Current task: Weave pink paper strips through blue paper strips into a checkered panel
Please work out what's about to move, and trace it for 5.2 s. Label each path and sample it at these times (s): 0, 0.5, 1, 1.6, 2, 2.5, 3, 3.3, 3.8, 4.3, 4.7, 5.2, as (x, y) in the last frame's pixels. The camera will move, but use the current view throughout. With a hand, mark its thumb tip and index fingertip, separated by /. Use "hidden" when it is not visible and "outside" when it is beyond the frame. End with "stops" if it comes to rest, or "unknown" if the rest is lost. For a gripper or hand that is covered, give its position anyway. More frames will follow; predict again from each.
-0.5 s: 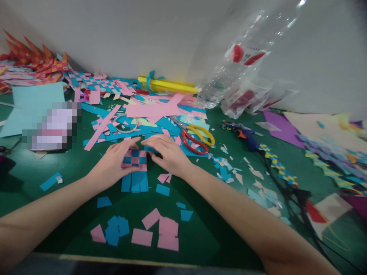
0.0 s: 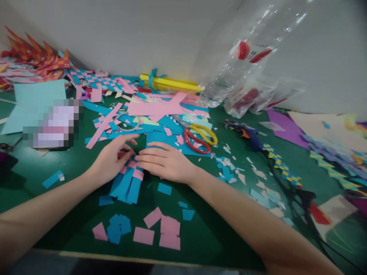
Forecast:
pink and blue woven paper panel: (131, 173) (141, 145) (143, 134) (146, 131) (141, 137) (142, 139) (141, 137) (140, 138) (139, 137) (140, 139) (140, 145) (139, 145)
left hand: (132, 150)/(138, 138) (116, 127)/(125, 129) (134, 142)/(129, 131) (126, 133)/(118, 113) (143, 152)/(142, 149) (139, 148)/(140, 147) (136, 145)/(137, 145) (132, 144)/(131, 146) (136, 144)/(134, 141) (133, 144)/(134, 150) (140, 149)/(143, 150) (138, 150)/(141, 149)
right hand: (146, 167)/(136, 166) (155, 145)/(151, 146) (153, 140)/(155, 141) (158, 136)/(159, 141) (148, 146)/(152, 151) (150, 143)/(154, 130) (153, 138)/(150, 136) (153, 138)/(151, 137) (155, 137)/(153, 137) (157, 136)/(159, 114) (135, 143)/(142, 147) (134, 140)/(136, 145)

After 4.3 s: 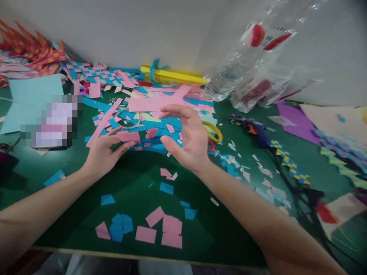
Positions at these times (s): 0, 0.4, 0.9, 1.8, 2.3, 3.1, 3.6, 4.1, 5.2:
pink and blue woven paper panel: (141, 137) (141, 145) (139, 145) (140, 150) (132, 132) (131, 130) (134, 135) (135, 132) (137, 147)
left hand: (133, 143)/(135, 149) (141, 148)/(144, 149) (139, 149)/(142, 148) (140, 153)/(146, 152) (126, 134)/(127, 143) (124, 133)/(124, 139) (128, 137)/(128, 144) (129, 140)/(130, 143) (137, 149)/(139, 145)
right hand: (158, 137)/(160, 113) (136, 144)/(142, 147) (134, 141)/(136, 146) (135, 142)/(137, 145) (180, 119)/(183, 110) (144, 142)/(142, 145) (140, 147)/(142, 155) (157, 132)/(169, 109) (142, 147)/(142, 148)

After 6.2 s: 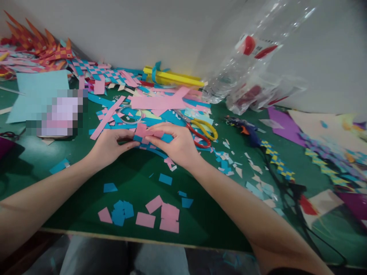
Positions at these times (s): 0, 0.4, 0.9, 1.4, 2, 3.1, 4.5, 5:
pink and blue woven paper panel: (144, 137) (148, 137) (153, 132) (155, 128) (155, 131) (151, 133) (151, 133) (145, 143)
left hand: (140, 144)/(140, 142) (140, 145)/(141, 134) (141, 146)/(140, 141) (143, 143)/(138, 122) (141, 142)/(134, 121) (137, 137)/(133, 119) (135, 134)/(134, 119) (138, 139)/(141, 123)
right hand: (145, 139)/(144, 138) (145, 140)/(144, 127) (152, 128)/(152, 123) (158, 121)/(159, 120) (161, 123)/(160, 120) (156, 126)/(155, 122) unknown

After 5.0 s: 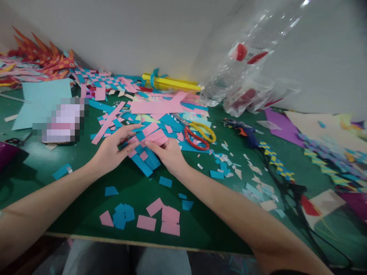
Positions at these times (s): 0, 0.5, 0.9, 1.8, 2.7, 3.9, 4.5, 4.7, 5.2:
pink and blue woven paper panel: (146, 146) (149, 145) (145, 143) (146, 145) (143, 136) (137, 139) (137, 139) (137, 140) (138, 143)
left hand: (139, 142)/(141, 127) (140, 142)/(143, 132) (137, 139)/(141, 139) (141, 146)/(144, 144) (130, 135)/(130, 133) (140, 144)/(136, 143) (141, 143)/(138, 142) stops
right hand: (145, 141)/(144, 144) (151, 131)/(155, 143) (147, 143)/(143, 147) (145, 142)/(140, 142) (149, 140)/(150, 131) (144, 146)/(143, 139) (145, 145)/(146, 140) (145, 145)/(146, 140) (142, 148)/(142, 145)

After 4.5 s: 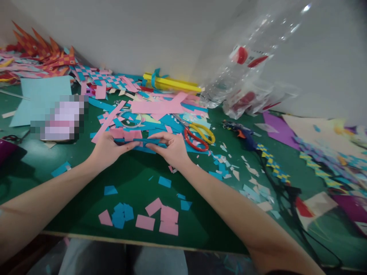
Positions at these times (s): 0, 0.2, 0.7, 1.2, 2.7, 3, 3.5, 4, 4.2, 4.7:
pink and blue woven paper panel: (137, 139) (137, 139) (138, 143) (144, 134) (140, 138) (140, 138) (136, 135) (139, 129) (138, 131) (134, 127)
left hand: (141, 143)/(138, 142) (141, 143)/(138, 142) (142, 145)/(141, 143) (135, 138)/(130, 143) (140, 141)/(137, 142) (139, 142)/(138, 144) (136, 136)/(134, 130) unknown
right hand: (145, 145)/(146, 140) (145, 145)/(146, 140) (143, 148)/(142, 145) (149, 138)/(149, 138) (146, 144)/(147, 145) (144, 146)/(148, 149) (146, 146)/(147, 139) (149, 143)/(149, 143) stops

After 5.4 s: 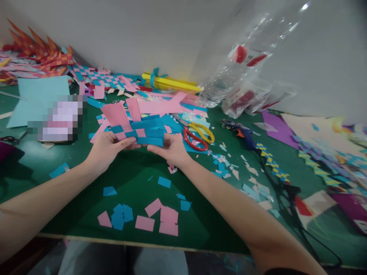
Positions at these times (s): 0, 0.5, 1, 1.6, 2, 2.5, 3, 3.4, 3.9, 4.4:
pink and blue woven paper panel: (133, 127) (135, 129) (138, 132) (137, 131) (139, 134) (141, 136) (141, 138) (142, 138) (141, 134) (144, 138)
left hand: (137, 138)/(137, 138) (140, 141)/(140, 141) (140, 144)/(139, 146) (139, 142)/(138, 145) (139, 144)/(137, 147) (141, 146)/(138, 149) stops
right hand: (146, 148)/(146, 145) (147, 146)/(149, 148) (145, 150)/(144, 147) (148, 144)/(151, 124) (147, 143)/(145, 139) (146, 145)/(145, 141) (145, 144)/(147, 142) (146, 144)/(149, 141) (149, 140)/(147, 138) (149, 141)/(147, 138)

